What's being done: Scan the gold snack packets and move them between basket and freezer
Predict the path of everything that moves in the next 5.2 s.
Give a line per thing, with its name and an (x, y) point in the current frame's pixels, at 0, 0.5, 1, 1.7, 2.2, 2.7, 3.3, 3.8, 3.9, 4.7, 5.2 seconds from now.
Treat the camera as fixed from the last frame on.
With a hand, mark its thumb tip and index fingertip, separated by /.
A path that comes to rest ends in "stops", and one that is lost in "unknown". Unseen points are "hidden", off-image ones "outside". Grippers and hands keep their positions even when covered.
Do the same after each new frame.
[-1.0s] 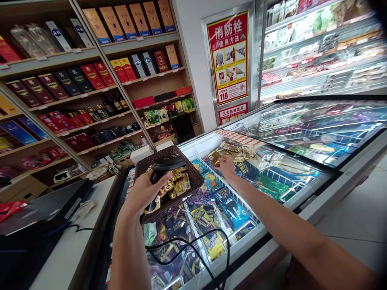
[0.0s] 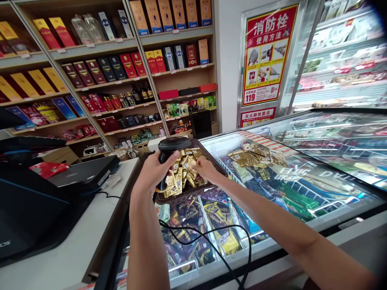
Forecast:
black corded barcode scanner: (172, 146) (195, 149) (200, 150) (199, 150) (166, 146) (168, 146) (195, 149) (203, 150) (203, 150) (168, 145) (176, 146)
gold snack packet: (193, 164) (229, 151) (229, 152) hidden hidden hidden hidden hidden hidden hidden hidden
left hand: (181, 154)/(174, 162) (204, 156)/(195, 162) (207, 163)/(198, 166) (206, 160)/(197, 164) (174, 153)/(169, 160) (178, 152)/(171, 162) (202, 156)/(195, 162) (211, 160)/(200, 166) (211, 159)/(200, 166) (179, 152)/(173, 161) (183, 153)/(177, 161)
right hand: (191, 167)/(197, 167) (236, 150)/(238, 154) (236, 149)/(238, 154) (247, 152)/(248, 152) (196, 164)/(196, 163) (176, 189)/(176, 180) (233, 153)/(234, 154) (236, 153)/(236, 154) (237, 154)/(237, 154) (199, 165)/(204, 165) (199, 164)/(201, 162)

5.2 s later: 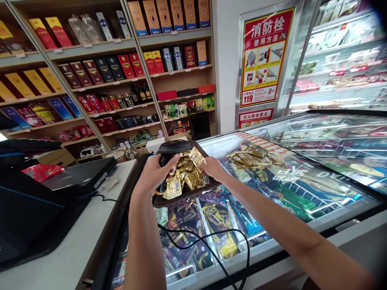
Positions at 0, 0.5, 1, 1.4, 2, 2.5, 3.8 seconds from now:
black corded barcode scanner: (173, 149) (199, 154) (203, 155) (194, 152) (165, 150) (175, 149) (201, 154)
gold snack packet: (197, 158) (228, 152) (233, 156) hidden hidden hidden hidden
gold snack packet: hidden hidden hidden hidden hidden (193, 159) (240, 153)
left hand: (181, 156)/(175, 164) (204, 166)/(195, 170) (207, 166)/(197, 171) (201, 162)/(191, 167) (174, 157)/(167, 166) (184, 157)/(176, 164) (208, 165)/(198, 169)
right hand: (197, 166)/(199, 164) (230, 162)/(230, 162) (232, 163)/(234, 166) (256, 157)/(262, 151) (166, 173)/(176, 169) (201, 158)/(201, 158) (245, 156)/(247, 150)

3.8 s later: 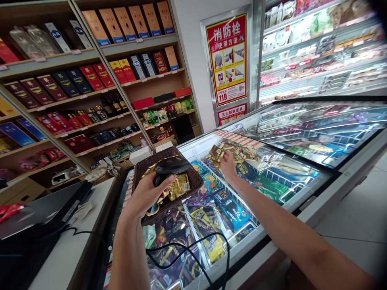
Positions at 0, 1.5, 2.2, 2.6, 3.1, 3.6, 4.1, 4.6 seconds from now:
black corded barcode scanner: (170, 168) (164, 168) (161, 167) (137, 170) (134, 172) (142, 170) (157, 167) (162, 168)
gold snack packet: hidden (195, 161) (217, 154) hidden hidden hidden hidden hidden
gold snack packet: hidden hidden hidden hidden (153, 204) (183, 182) (198, 165) (206, 155)
left hand: (176, 178)/(170, 183) (172, 176)/(165, 182) (169, 177)/(162, 183) (146, 179)/(142, 186) (145, 179)/(141, 186) (152, 178)/(147, 185) (167, 177)/(160, 183) (170, 178)/(162, 185)
right hand: (221, 157)/(223, 151) (200, 166)/(205, 165) (220, 155)/(222, 152) (194, 173)/(193, 166) (155, 210)/(160, 199) (181, 176)/(185, 177) (204, 164)/(207, 162) (209, 160)/(213, 158)

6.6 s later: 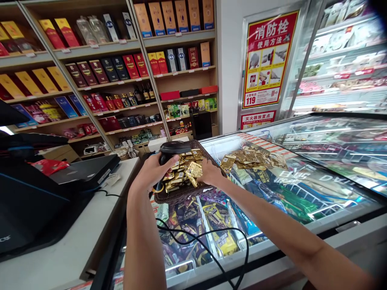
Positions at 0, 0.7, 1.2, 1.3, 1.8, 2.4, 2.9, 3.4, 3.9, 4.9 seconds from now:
black corded barcode scanner: (173, 149) (193, 150) (211, 158) (210, 157) (195, 151) (188, 152) (198, 151) (204, 152) (184, 148) (176, 147)
gold snack packet: (193, 172) (235, 152) (238, 157) (237, 158) (230, 160) hidden hidden hidden hidden hidden
gold snack packet: hidden (209, 172) (209, 172) (209, 172) (209, 172) (201, 166) (240, 149) (243, 151) hidden hidden
left hand: (181, 157)/(174, 164) (201, 159)/(191, 164) (215, 171)/(203, 174) (214, 170)/(202, 173) (202, 161)/(192, 166) (193, 161)/(186, 166) (204, 161)/(194, 165) (211, 161)/(199, 168) (194, 156)/(184, 162) (185, 155)/(177, 163)
right hand: (197, 179)/(201, 163) (241, 150)/(242, 149) (241, 150)/(240, 150) (241, 150)/(240, 151) (235, 157)/(233, 151) (200, 169)/(201, 167) (235, 154)/(234, 155) (235, 156)/(234, 156) (240, 156)/(241, 151) (192, 172)/(193, 165)

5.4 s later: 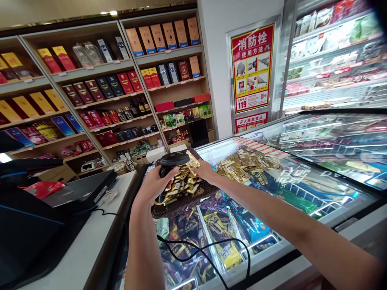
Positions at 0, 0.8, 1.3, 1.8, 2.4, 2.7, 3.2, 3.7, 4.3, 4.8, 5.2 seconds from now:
black corded barcode scanner: (172, 160) (197, 163) (191, 162) (165, 159) (173, 160) (181, 161) (194, 163) (192, 162) (158, 162) (161, 162) (177, 161)
gold snack packet: (199, 168) (224, 162) (244, 156) hidden hidden hidden hidden hidden hidden hidden hidden
gold snack packet: hidden hidden hidden hidden (194, 168) (221, 163) (222, 162) hidden hidden hidden hidden
left hand: (181, 168)/(174, 176) (203, 171)/(194, 177) (198, 172)/(189, 177) (174, 167)/(169, 174) (180, 168)/(175, 175) (189, 170)/(182, 176) (200, 172)/(190, 179) (199, 172)/(190, 178) (166, 168)/(162, 176) (168, 168)/(165, 176) (183, 170)/(177, 176)

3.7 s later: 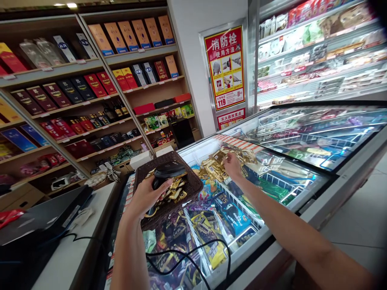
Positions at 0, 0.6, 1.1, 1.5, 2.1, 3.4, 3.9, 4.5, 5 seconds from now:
black corded barcode scanner: (167, 172) (130, 177) (133, 176) (151, 173) (171, 171) (131, 173) (151, 166) (161, 165) (158, 165)
gold snack packet: hidden hidden hidden (185, 165) (203, 160) hidden hidden hidden hidden
gold snack packet: hidden hidden hidden hidden hidden hidden (182, 158) (185, 154) (193, 149)
left hand: (174, 181)/(167, 188) (139, 182)/(137, 190) (140, 182)/(141, 190) (158, 181)/(154, 188) (175, 181)/(170, 184) (139, 177)/(137, 178) (156, 174)/(153, 182) (166, 173)/(163, 182) (163, 172)/(160, 183)
right hand: (224, 159)/(226, 154) (178, 170)/(176, 164) unknown

